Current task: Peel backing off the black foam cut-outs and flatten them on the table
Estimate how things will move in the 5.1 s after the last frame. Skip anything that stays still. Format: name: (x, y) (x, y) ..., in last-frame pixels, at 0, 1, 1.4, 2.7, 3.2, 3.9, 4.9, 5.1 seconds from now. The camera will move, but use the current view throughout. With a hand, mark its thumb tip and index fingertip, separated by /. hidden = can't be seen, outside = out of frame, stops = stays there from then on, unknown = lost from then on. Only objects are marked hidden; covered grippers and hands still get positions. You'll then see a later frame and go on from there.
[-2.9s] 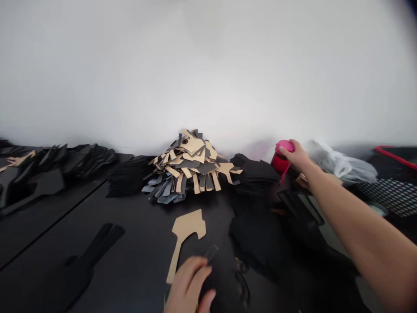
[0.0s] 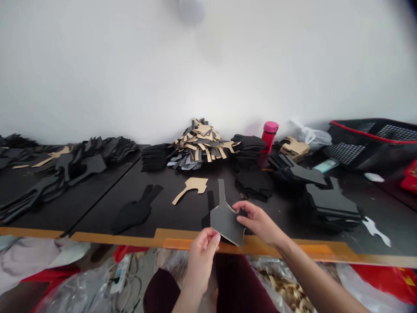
dark grey foam cut-out: (225, 222) (250, 234) (270, 208) (337, 252) (245, 267) (222, 227) (219, 224) (219, 224)
tan backing paper: hidden (237, 237) (197, 225) hidden hidden hidden hidden hidden
left hand: (218, 233)/(220, 236) (226, 231)/(226, 233) (186, 233)/(183, 232) (320, 272)/(316, 273) (236, 263)/(226, 243) (209, 219)/(203, 209) (207, 218)/(210, 212) (208, 218)/(210, 212)
right hand: (237, 218)/(233, 209) (254, 217)/(254, 222) (290, 201)/(290, 206) (387, 283)/(392, 275) (271, 277)/(265, 252) (235, 225)/(236, 224) (232, 224)/(230, 220) (232, 223)/(231, 219)

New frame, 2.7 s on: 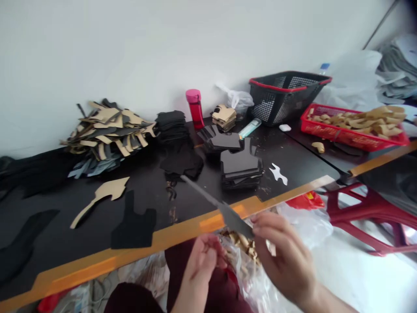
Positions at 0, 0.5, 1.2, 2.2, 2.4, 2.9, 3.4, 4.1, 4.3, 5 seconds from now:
dark grey foam cut-out: (233, 219) (128, 288) (124, 236) (123, 231) (124, 230) (126, 229) (129, 230) (128, 232) (130, 232) (138, 232)
left hand: (217, 247)/(221, 244) (100, 298)/(115, 264) (103, 238)/(103, 225) (107, 235)/(110, 226) (108, 235)/(111, 226) (109, 232)/(113, 225) (111, 233)/(112, 224) (112, 232)/(110, 218) (114, 232)/(112, 217) (116, 232)/(122, 227)
right hand: (259, 238)/(255, 234) (158, 284)/(153, 258) (141, 230)/(148, 226) (142, 229)/(142, 224) (142, 228)/(143, 223) (144, 227)/(145, 221) (146, 227)/(148, 222) (146, 227)/(149, 223) (146, 228)/(150, 223) (130, 209)/(133, 205)

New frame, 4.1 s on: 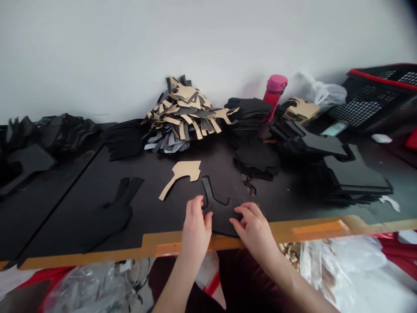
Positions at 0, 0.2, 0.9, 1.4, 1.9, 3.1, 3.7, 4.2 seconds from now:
dark grey foam cut-out: (221, 217) (221, 217) (224, 219) (223, 218) (224, 218) (227, 228) (327, 197) (322, 140)
left hand: (206, 212)/(205, 199) (206, 212)/(206, 198) (204, 212)/(206, 208) (205, 214)/(207, 207) (207, 214)/(210, 204) (214, 221)/(212, 219) (240, 216)/(233, 209) (249, 225)/(243, 219)
right hand: (236, 216)/(235, 211) (235, 217)/(235, 211) (212, 192)/(213, 189) (210, 189)/(211, 190) (210, 189)/(212, 184) (216, 194)/(218, 178) (360, 183)/(345, 175) (338, 129)/(344, 123)

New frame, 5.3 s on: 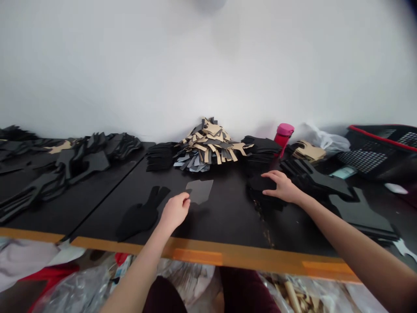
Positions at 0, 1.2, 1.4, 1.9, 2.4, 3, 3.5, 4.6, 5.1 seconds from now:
dark grey foam cut-out: (199, 191) (225, 220) (232, 213) (240, 230) (249, 241) (273, 232) (345, 225) (286, 268) (238, 232)
black fabric cut-out: (266, 190) (223, 225) stops
tan backing paper: hidden hidden hidden hidden hidden (240, 242) (297, 295) hidden hidden
left hand: (187, 200)/(189, 202) (195, 215)/(191, 216) (209, 230)/(204, 229) (235, 252)/(233, 257) (248, 260)/(251, 266) (220, 241)/(219, 245) (284, 312)/outside (278, 269)/(254, 252) (224, 236)/(215, 227)
right hand: (265, 190)/(263, 177) (243, 222)/(245, 215) (251, 219)/(256, 217) (249, 251)/(244, 242) (263, 266)/(256, 261) (300, 223)/(294, 230) (392, 227)/(381, 226) (322, 311)/(309, 297) (255, 235)/(255, 231)

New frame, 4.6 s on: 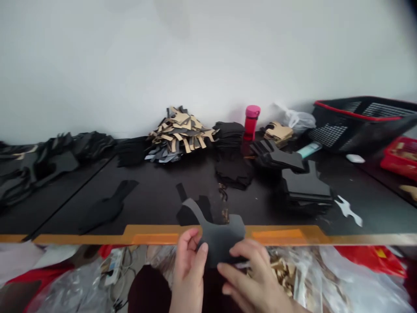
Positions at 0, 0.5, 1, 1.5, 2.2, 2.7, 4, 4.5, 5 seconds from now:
dark grey foam cut-out: (220, 239) (190, 214) (190, 208) stops
left hand: (206, 240)/(197, 229) (175, 219)/(169, 212) (180, 211)/(180, 205) (180, 213)/(182, 206) (180, 212)/(182, 206) (181, 212)/(182, 206) (167, 210)/(169, 208) (184, 219)/(188, 218) (193, 221)/(191, 218)
right hand: (235, 270)/(227, 260) (206, 214)/(207, 211) (204, 206)/(202, 204) stops

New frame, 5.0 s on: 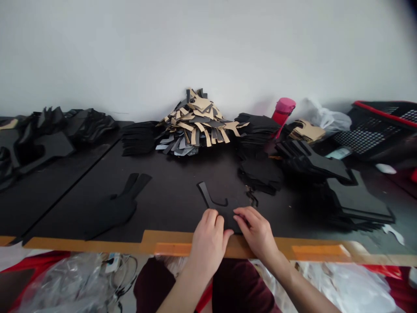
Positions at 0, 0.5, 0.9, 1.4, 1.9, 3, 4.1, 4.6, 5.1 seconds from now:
left hand: (226, 230)/(224, 226) (228, 231)/(228, 214) (225, 230)/(229, 223) (225, 229)/(228, 221) (224, 227)/(228, 221) (226, 227)/(230, 218) stops
right hand: (238, 216)/(234, 214) (237, 214)/(234, 209) (240, 212)/(236, 206) (240, 210)/(237, 204) (239, 210)/(235, 206) (236, 209)/(234, 204) (235, 209)/(230, 203) stops

